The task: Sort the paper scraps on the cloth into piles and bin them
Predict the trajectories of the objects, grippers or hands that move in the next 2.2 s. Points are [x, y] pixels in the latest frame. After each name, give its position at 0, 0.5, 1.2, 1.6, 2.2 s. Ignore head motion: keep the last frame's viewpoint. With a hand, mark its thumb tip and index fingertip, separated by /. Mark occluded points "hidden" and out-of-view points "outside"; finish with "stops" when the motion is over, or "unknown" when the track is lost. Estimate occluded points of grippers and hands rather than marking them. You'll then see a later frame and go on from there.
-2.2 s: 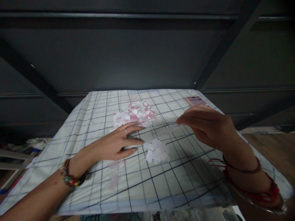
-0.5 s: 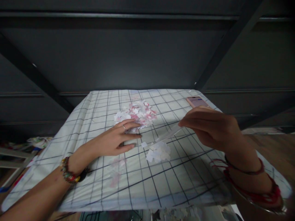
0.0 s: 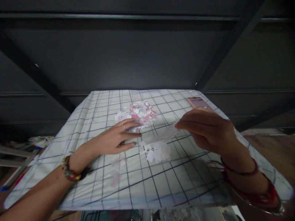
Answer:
clear plastic set square: [166, 131] [171, 133] [163, 132] [171, 133] [160, 134]
left hand: [135, 145]/[143, 138] [134, 145]/[142, 137] [133, 141]/[142, 135] stops
right hand: [187, 124]/[176, 130] [192, 123]/[181, 131] [185, 127]/[172, 132] [192, 124]/[181, 131] [180, 129]/[170, 134]

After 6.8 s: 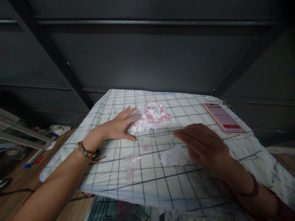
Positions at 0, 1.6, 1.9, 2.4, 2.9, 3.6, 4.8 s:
clear plastic set square: [165, 135] [178, 144] [168, 142] [164, 127] [160, 127] [174, 127] [173, 139]
left hand: [135, 141]/[140, 115] [125, 117]/[119, 109] [127, 118]/[120, 110] [128, 118]/[122, 110] [135, 123]/[132, 110] unknown
right hand: [190, 139]/[174, 138] [199, 142]/[187, 145] [192, 137]/[181, 139] [186, 128]/[170, 127] [183, 129]/[172, 130] [199, 129]/[185, 129] [202, 135]/[188, 136]

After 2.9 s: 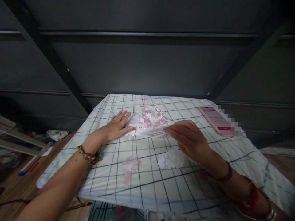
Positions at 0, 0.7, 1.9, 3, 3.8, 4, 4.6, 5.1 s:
clear plastic set square: [156, 131] [169, 130] [168, 142] [166, 136] [173, 139] [162, 148] [173, 133] [173, 123]
right hand: [177, 133]/[166, 134] [191, 132]/[179, 133] [194, 137]/[181, 139] [192, 136]/[176, 137] [194, 136]/[181, 139] [185, 144]/[174, 146] [191, 134]/[180, 134] [194, 125]/[181, 123]

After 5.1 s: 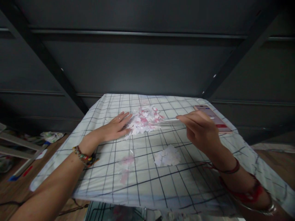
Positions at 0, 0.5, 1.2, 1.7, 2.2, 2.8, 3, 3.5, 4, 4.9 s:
clear plastic set square: [168, 121] [172, 122] [174, 120] [164, 119] [145, 124] [152, 125] [153, 126] [153, 124] [154, 130] [165, 130]
small bunch of white paper scraps: hidden hidden hidden hidden hidden hidden hidden hidden [142, 138] [153, 140]
left hand: [131, 130]/[131, 115] [134, 139]/[142, 124] [124, 114]/[125, 108] [115, 115]/[117, 111] [115, 116]/[118, 113] [118, 116]/[120, 114] stops
right hand: [188, 123]/[175, 121] [195, 121]/[181, 120] [182, 119]/[178, 114] [178, 120]/[173, 122] [150, 129]/[153, 134] [159, 130]/[155, 133] [158, 130]/[156, 134] [161, 127]/[156, 131] [161, 129]/[158, 132] [181, 130]/[170, 134]

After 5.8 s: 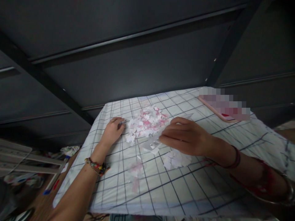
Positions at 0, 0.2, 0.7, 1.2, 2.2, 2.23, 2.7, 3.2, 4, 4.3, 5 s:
clear plastic set square: [158, 139] [157, 137] [164, 133] [164, 134] [166, 142] [165, 142] [160, 130] [156, 141] [147, 140] stops
small bunch of white paper scraps: [154, 149] [154, 149] [154, 149] [158, 152] [161, 158] [161, 158] [162, 161] [162, 161] hidden hidden hidden
right hand: [164, 139]/[162, 141] [166, 135]/[162, 139] [180, 131]/[168, 138] [179, 131]/[170, 137] [180, 135]/[171, 140] [180, 135]/[171, 141] [172, 132]/[165, 135] [168, 139]/[161, 143] [155, 143]/[150, 145] [154, 142]/[151, 144] [157, 139]/[154, 142]

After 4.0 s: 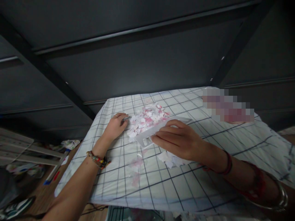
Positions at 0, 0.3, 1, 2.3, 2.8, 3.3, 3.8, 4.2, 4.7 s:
clear plastic set square: [150, 135] [150, 135] [151, 133] [161, 131] [161, 130] [153, 138] [156, 136] [162, 133] [170, 132]
white paper scrap: hidden hidden hidden [143, 147] [143, 147] [143, 146] [144, 148] [148, 147] [157, 145]
right hand: [158, 138]/[153, 140] [158, 137]/[154, 139] [161, 135]/[157, 138] [179, 127]/[167, 131] [179, 128]/[167, 133] [163, 137]/[159, 139] [168, 135]/[163, 139] [178, 130]/[167, 136] [183, 125]/[174, 130]

